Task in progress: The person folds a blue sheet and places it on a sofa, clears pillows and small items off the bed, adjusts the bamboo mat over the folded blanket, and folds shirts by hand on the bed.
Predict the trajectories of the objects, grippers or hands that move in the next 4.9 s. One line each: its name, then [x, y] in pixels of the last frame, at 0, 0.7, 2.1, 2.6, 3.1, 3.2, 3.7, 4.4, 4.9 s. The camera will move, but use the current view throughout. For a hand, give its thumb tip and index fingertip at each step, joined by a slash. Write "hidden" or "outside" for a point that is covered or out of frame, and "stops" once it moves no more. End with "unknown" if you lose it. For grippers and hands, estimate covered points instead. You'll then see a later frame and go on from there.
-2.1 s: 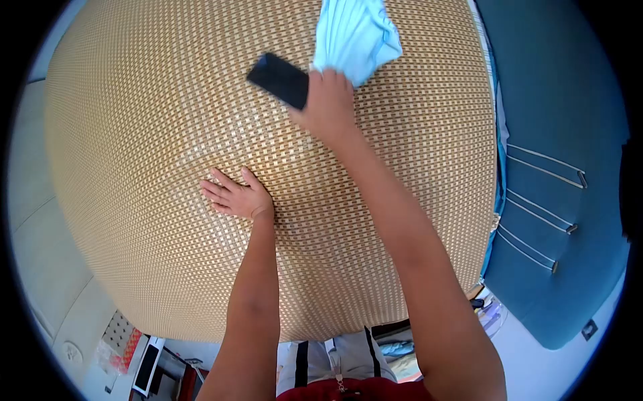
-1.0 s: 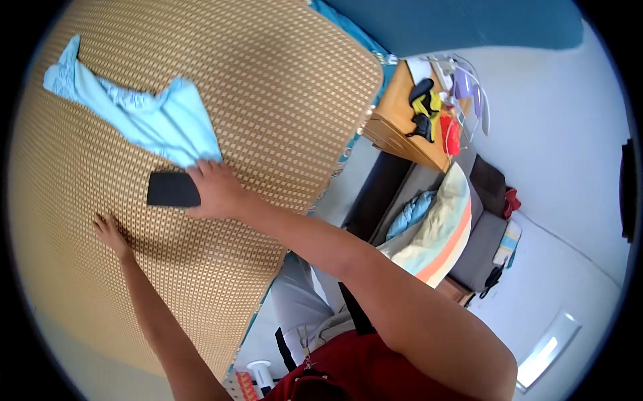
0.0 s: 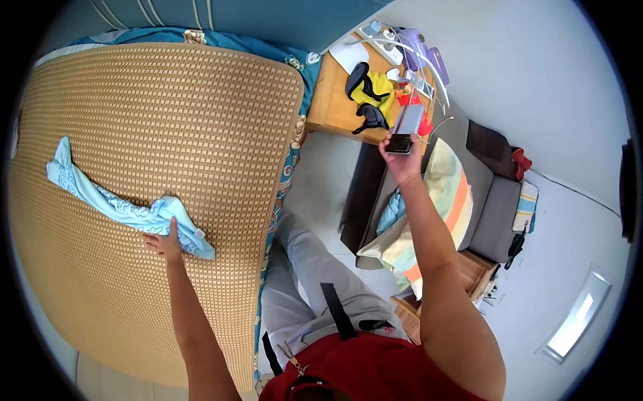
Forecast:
black smartphone: [404, 130] [409, 83] [395, 83] stops
light blue patterned cloth: [126, 209] [124, 210] [228, 234] [264, 286] [406, 202] [454, 191] [457, 223] stops
woven bamboo mat: [141, 180] [141, 180] [141, 180] [141, 180] [141, 180] [141, 180] [141, 180] [123, 245] [104, 284]
left hand: [174, 218]/[146, 230] [174, 221]/[146, 229] [290, 306]/[284, 285] [266, 313]/[258, 297] [262, 289]/[249, 277] [249, 283]/[232, 272] [251, 288]/[229, 270] [252, 286]/[229, 271] [234, 300]/[218, 281]
right hand: [412, 133]/[394, 133] [418, 87]/[397, 84] [334, 148]/[330, 138] [291, 279]/[272, 281] [451, 222]/[445, 214] [474, 226]/[470, 220] [344, 205]/[348, 187] [269, 144]/[271, 142] [171, 319]/[165, 310]

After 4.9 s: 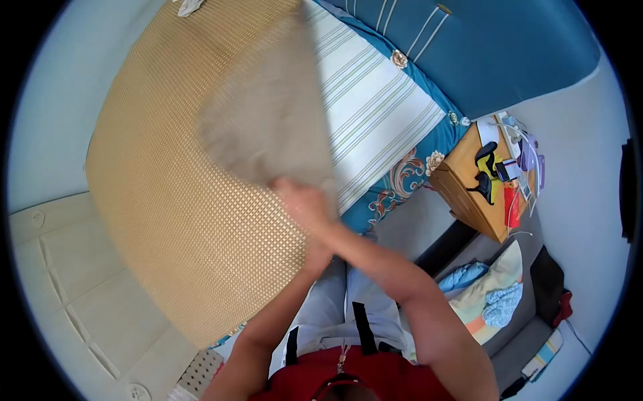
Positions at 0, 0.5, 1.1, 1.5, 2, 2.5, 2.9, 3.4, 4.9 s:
woven bamboo mat: [211, 150] [163, 164] [172, 176] [172, 176] [172, 176] [172, 176] [172, 176] [174, 180] [192, 188]
white green-striped sheet: [370, 105] [370, 105] [370, 105] [318, 98] [315, 81] [325, 71] [321, 84] [309, 81] [309, 81]
left hand: [336, 230]/[328, 213] [178, 261]/[183, 256] [312, 256]/[308, 236] [298, 237]/[295, 228] [301, 236]/[300, 238] [330, 234]/[326, 236] [344, 230]/[336, 232] [270, 218]/[253, 214] [300, 220]/[305, 213]
right hand: [282, 197]/[282, 189] [284, 232]/[281, 220] [382, 155]/[404, 152] [411, 122]/[432, 107] [408, 100]/[417, 87] [437, 81]/[437, 80] [439, 92]/[435, 83] [417, 127]/[416, 109] [372, 196]/[366, 176]

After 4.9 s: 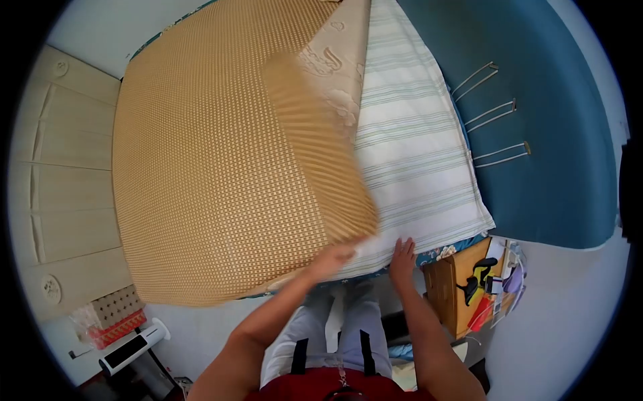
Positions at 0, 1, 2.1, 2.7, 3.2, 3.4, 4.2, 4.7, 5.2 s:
woven bamboo mat: [241, 160] [265, 171] [250, 138] [250, 138] [250, 138] [250, 138] [123, 222] [128, 206] [100, 171]
left hand: [349, 254]/[354, 250] [255, 307]/[253, 300] [238, 382]/[238, 377] [178, 360]/[180, 355] [170, 370]/[173, 367] [161, 359]/[165, 357] [131, 278]/[135, 275] [124, 265]/[124, 266] [101, 243]/[105, 238]
right hand: [395, 258]/[400, 241] [382, 274]/[376, 263] [234, 338]/[230, 328] [205, 302]/[205, 291] [146, 294]/[143, 279] [140, 297]/[136, 282] [130, 276]/[131, 261] [123, 253]/[126, 244] [118, 229]/[124, 220]

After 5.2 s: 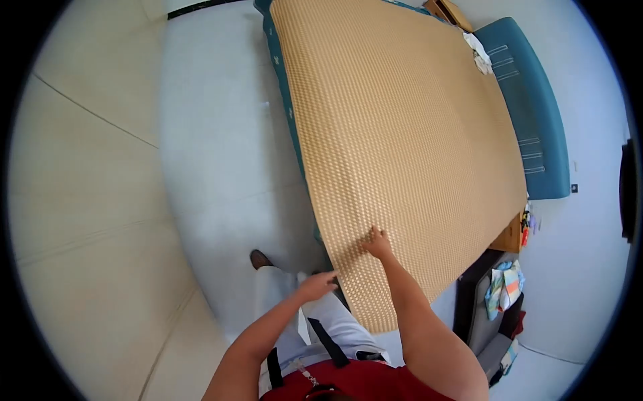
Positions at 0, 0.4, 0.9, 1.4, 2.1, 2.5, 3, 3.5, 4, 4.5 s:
woven bamboo mat: [407, 140] [400, 132] [400, 132] [400, 132] outside outside outside outside outside outside
teal floral bedsheet: [281, 80] [281, 80] [281, 80] [281, 80] [281, 80] outside outside outside outside [316, 1]
left hand: [335, 286]/[337, 272] [231, 202]/[231, 197] [180, 129]/[184, 132] [184, 41]/[184, 45] outside outside outside outside [293, 2]/[296, 2] [298, 9]/[302, 14]
right hand: [360, 244]/[375, 225] [342, 193]/[364, 186] [309, 87]/[328, 88] [286, 13]/[299, 11] outside outside outside outside outside outside

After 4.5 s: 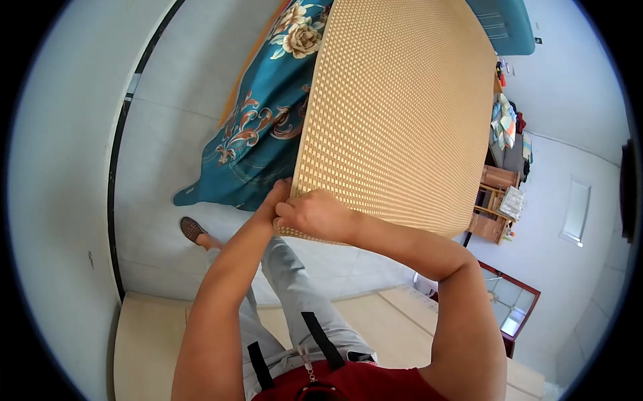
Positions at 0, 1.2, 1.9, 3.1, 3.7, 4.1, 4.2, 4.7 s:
woven bamboo mat: [402, 120] [387, 121] [388, 137] [388, 86] stops
teal floral bedsheet: [261, 120] [278, 39] stops
left hand: [293, 186]/[305, 183] [296, 136]/[310, 145] [277, 130]/[265, 137] [101, 331]/[106, 336] unknown
right hand: [282, 225]/[294, 215] [274, 220]/[279, 211] [245, 201]/[249, 198] [240, 216]/[256, 194] [235, 77]/[244, 67] outside outside [350, 7]/[350, 23]

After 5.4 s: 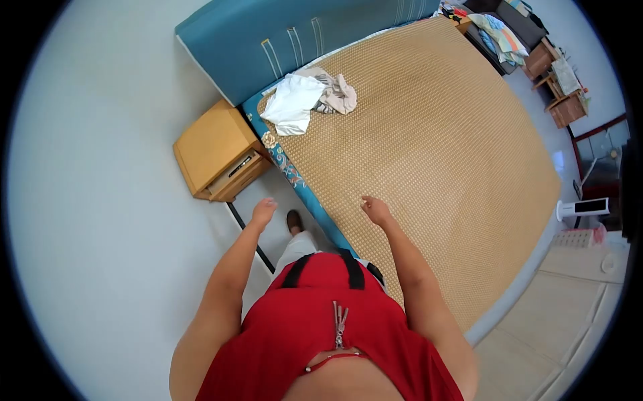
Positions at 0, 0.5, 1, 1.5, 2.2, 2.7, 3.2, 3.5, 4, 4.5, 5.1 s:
woven bamboo mat: [422, 155] [422, 155] [422, 155] [422, 155] [422, 155] [422, 155] [345, 127] [344, 112] [394, 146] [397, 126] [397, 126]
white green-striped sheet: [352, 46] [352, 46] [352, 46] [352, 46] [352, 46] [352, 46] [352, 46] [352, 46] [352, 46] [323, 108] [318, 104]
bundle of white and beige shirts: [307, 99] [310, 96] [312, 106] [333, 165] [453, 73] hidden hidden hidden hidden [442, 102] [442, 102]
left hand: [276, 205]/[273, 200] [302, 122]/[299, 109] [313, 105]/[317, 101] [318, 129]/[324, 138] [300, 134]/[301, 135] [270, 121]/[266, 120] [264, 108]/[262, 110] [295, 77]/[298, 78] [287, 108]/[278, 107] [278, 106]/[276, 110] [271, 97]/[268, 98]
right hand: [363, 207]/[364, 199] [348, 240]/[353, 240] [308, 193]/[311, 192] [342, 154]/[337, 155] [430, 61]/[426, 63] [345, 219]/[349, 227] [338, 219]/[334, 220] [357, 199]/[354, 197] [378, 197]/[376, 197] [364, 220]/[365, 222] [368, 228]/[368, 231]

